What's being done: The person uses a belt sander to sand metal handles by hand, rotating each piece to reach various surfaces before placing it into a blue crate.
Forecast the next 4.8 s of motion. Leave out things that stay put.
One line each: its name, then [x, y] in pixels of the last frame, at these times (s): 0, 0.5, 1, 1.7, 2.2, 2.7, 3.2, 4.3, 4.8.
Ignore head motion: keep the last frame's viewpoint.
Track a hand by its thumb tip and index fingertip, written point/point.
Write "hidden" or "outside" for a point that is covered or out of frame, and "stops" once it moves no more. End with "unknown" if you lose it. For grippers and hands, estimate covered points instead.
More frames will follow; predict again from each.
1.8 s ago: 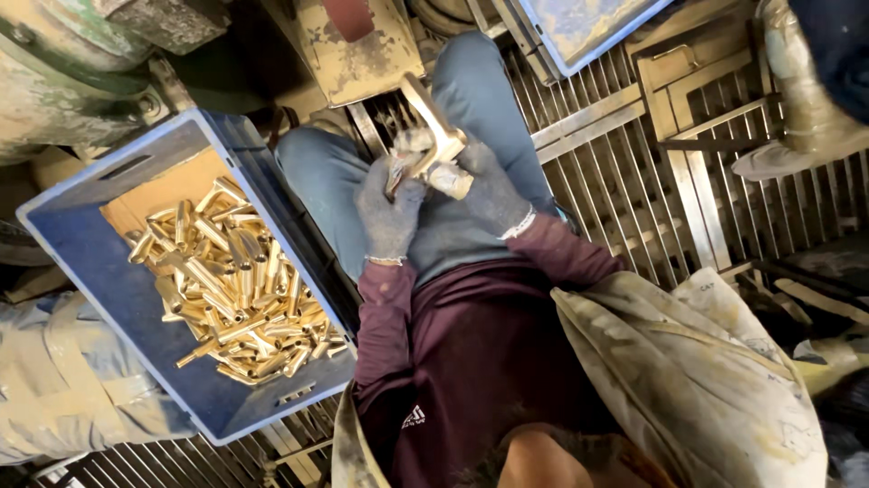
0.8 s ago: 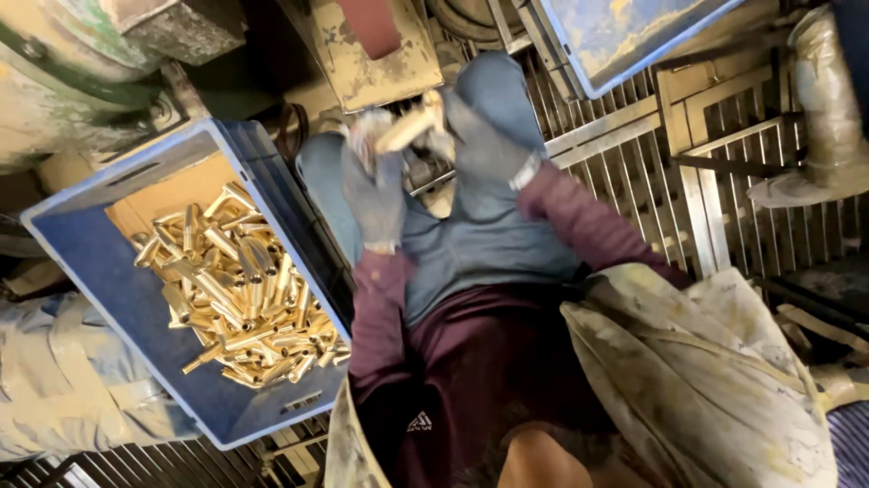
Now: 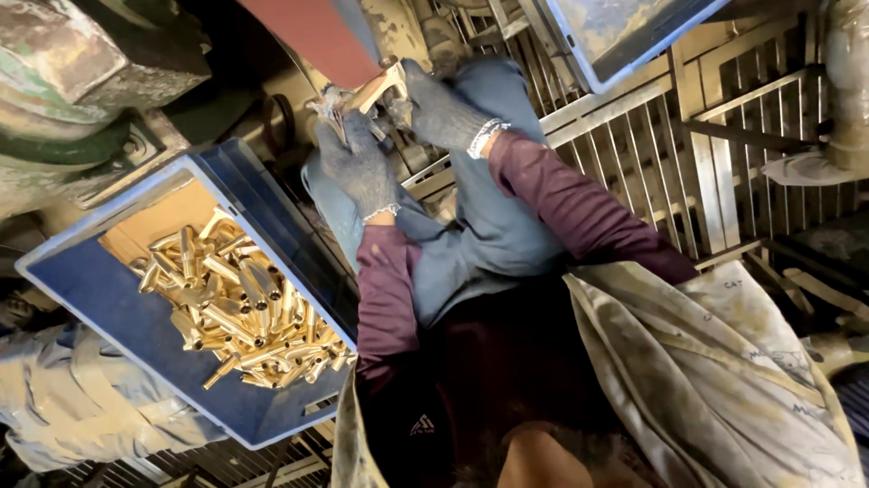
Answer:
brass lever handle: [382, 85] [379, 79] [393, 78] [452, 203] [407, 124] [403, 83] [401, 72] [415, 74] [418, 116]
left hand: [351, 112]/[343, 102] [334, 98]/[353, 100] [347, 85]/[372, 87] [414, 222]/[406, 192] [377, 142]/[388, 124] [378, 102]/[382, 87] [372, 89]/[376, 77] [382, 86]/[392, 83] [377, 123]/[390, 114]
right hand: [397, 103]/[389, 76] [397, 105]/[389, 76] [387, 109]/[391, 99] [468, 210]/[466, 180] [441, 145]/[441, 114] [418, 107]/[414, 81] [409, 96]/[401, 74] [415, 99]/[409, 77] [416, 150]/[410, 132]

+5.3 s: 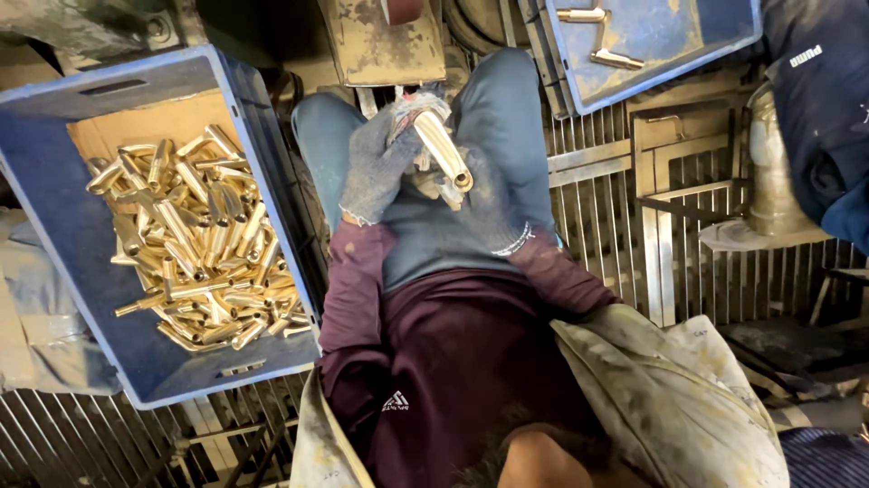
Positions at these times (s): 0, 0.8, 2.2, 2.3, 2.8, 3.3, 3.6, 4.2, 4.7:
brass lever handle: [441, 149] [338, 165] hidden hidden hidden hidden hidden hidden hidden
brass lever handle: [610, 56] [610, 56] [610, 56] [610, 56] [610, 56] [668, 82] [697, 54] [445, 175] [435, 183]
left hand: [420, 131]/[423, 105] [361, 190]/[348, 170] [301, 179]/[296, 171] [348, 163]/[343, 145] [392, 130]/[398, 120] [422, 126]/[421, 116] [422, 138]/[424, 123] [386, 172]/[403, 155] [387, 175]/[385, 160]
right hand: [445, 174]/[447, 151] [367, 215]/[357, 192] [468, 161]/[462, 144] [483, 146]/[475, 130] [630, 81]/[635, 71] [631, 67]/[648, 52] [683, 68]/[701, 55] [472, 152]/[456, 120] [448, 156]/[434, 132]

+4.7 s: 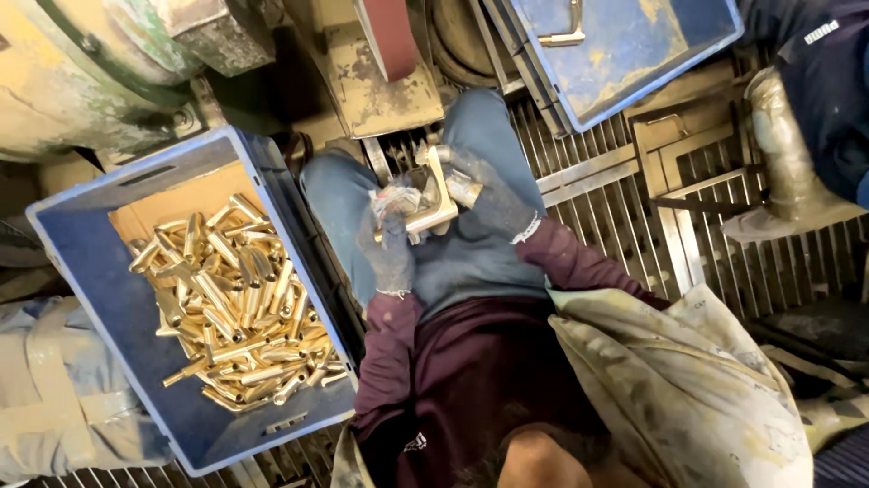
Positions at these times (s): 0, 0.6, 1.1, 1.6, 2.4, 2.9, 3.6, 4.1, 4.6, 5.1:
brass lever handle: [439, 206] [400, 127] [400, 114] [396, 105] [427, 198] [446, 177] [424, 176] [398, 104] [395, 100] [408, 96]
left hand: [393, 207]/[389, 194] [367, 106]/[383, 118] [366, 82]/[381, 95] [366, 84]/[387, 90] [387, 198]/[393, 191] [418, 194]/[432, 204] [397, 195]/[387, 166] [389, 121]/[371, 103] [386, 105]/[370, 90] [377, 97]/[385, 99]
right hand: [446, 178]/[429, 160] [417, 105]/[412, 109] [416, 91]/[409, 93] [417, 91]/[408, 95] [446, 178]/[428, 148] [439, 192]/[429, 168] [442, 166]/[432, 161] [413, 116]/[411, 92] [410, 110]/[405, 89] [420, 107]/[418, 87]

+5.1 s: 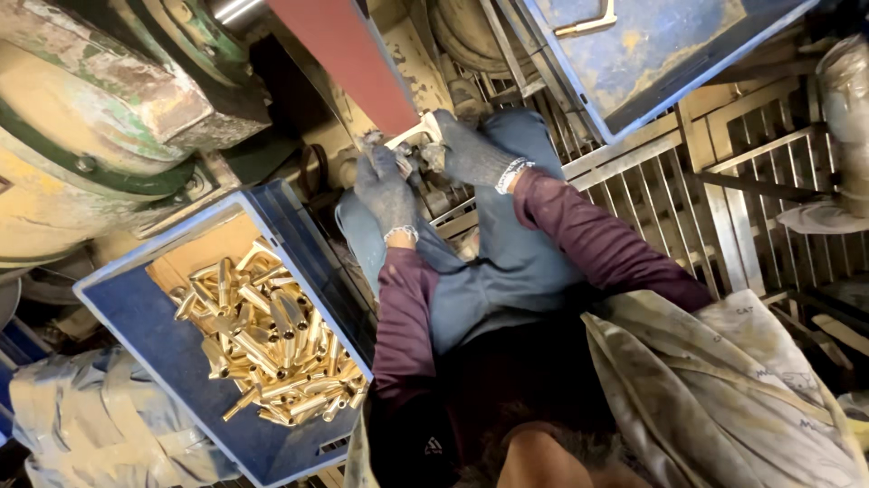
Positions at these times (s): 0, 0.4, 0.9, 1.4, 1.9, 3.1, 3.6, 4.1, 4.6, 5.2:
brass lever handle: [414, 130] [419, 131] [443, 197] [469, 247] [427, 159] [434, 138] [433, 134] [433, 128] [440, 128] [439, 187]
left hand: [381, 149]/[390, 146] [380, 140]/[398, 146] [400, 194]/[418, 181] [437, 262]/[433, 229] [403, 172]/[412, 160] [407, 146]/[413, 140] [406, 142]/[414, 141] [405, 140]/[411, 135] [409, 139]/[416, 139] [410, 196]/[418, 183]
right hand: [428, 149]/[424, 126] [427, 157]/[427, 140] [443, 228]/[440, 221] [485, 251]/[483, 223] [449, 179]/[443, 143] [439, 158]/[428, 139] [432, 155]/[422, 139] [433, 147]/[423, 129] [443, 148]/[430, 133] [443, 219]/[439, 205]

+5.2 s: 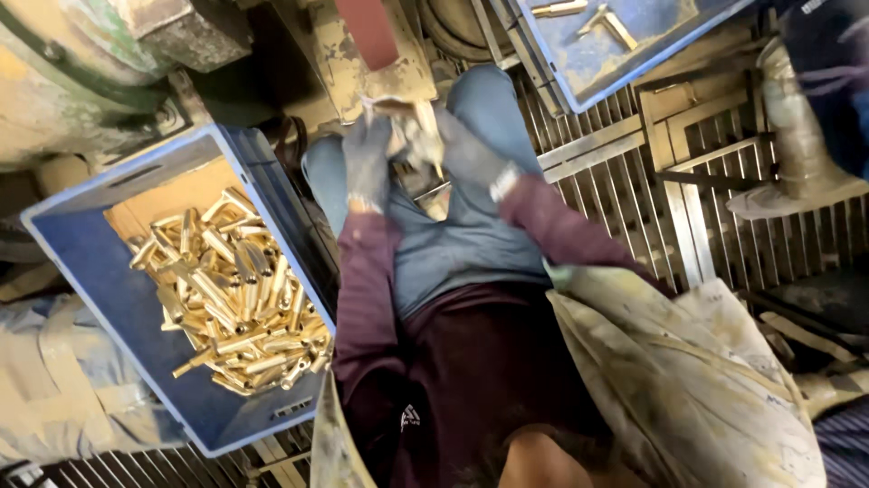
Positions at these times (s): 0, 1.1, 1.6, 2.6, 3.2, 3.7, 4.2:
brass lever handle: [411, 110] [413, 166] [349, 228] hidden hidden hidden hidden
left hand: [382, 117]/[391, 109] [376, 182]/[376, 162] [336, 228]/[339, 215] [277, 265]/[279, 249] [373, 191]/[379, 175] [386, 177]/[383, 147] [406, 162]/[391, 137]
right hand: [412, 140]/[410, 128] [442, 193]/[437, 161] [389, 258]/[377, 239] [414, 266]/[403, 259] [519, 155]/[511, 147] [629, 65]/[631, 54] [614, 43]/[625, 24]

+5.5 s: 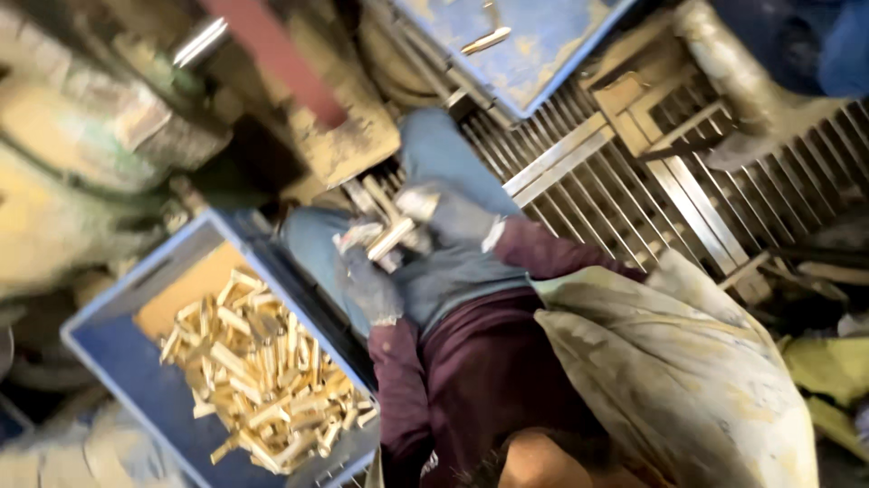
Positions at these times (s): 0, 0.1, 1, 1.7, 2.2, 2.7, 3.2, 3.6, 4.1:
brass lever handle: [391, 230] [399, 232] [368, 158] [358, 147] [352, 138] [407, 219] [416, 210] [414, 172] [412, 204]
left hand: [350, 245]/[365, 229] [355, 244]/[367, 226] [331, 152]/[346, 158] [319, 134]/[336, 141] [317, 126]/[339, 131] [365, 232]/[378, 226] [386, 225]/[390, 222] [375, 229]/[394, 227] [394, 230]/[368, 204]
right hand: [405, 197]/[391, 198] [409, 191]/[395, 193] [377, 130]/[369, 142] [364, 140]/[360, 139] [363, 126]/[354, 127] [412, 191]/[389, 183] [421, 238]/[395, 206] [422, 200]/[418, 182] [417, 201]/[409, 178]

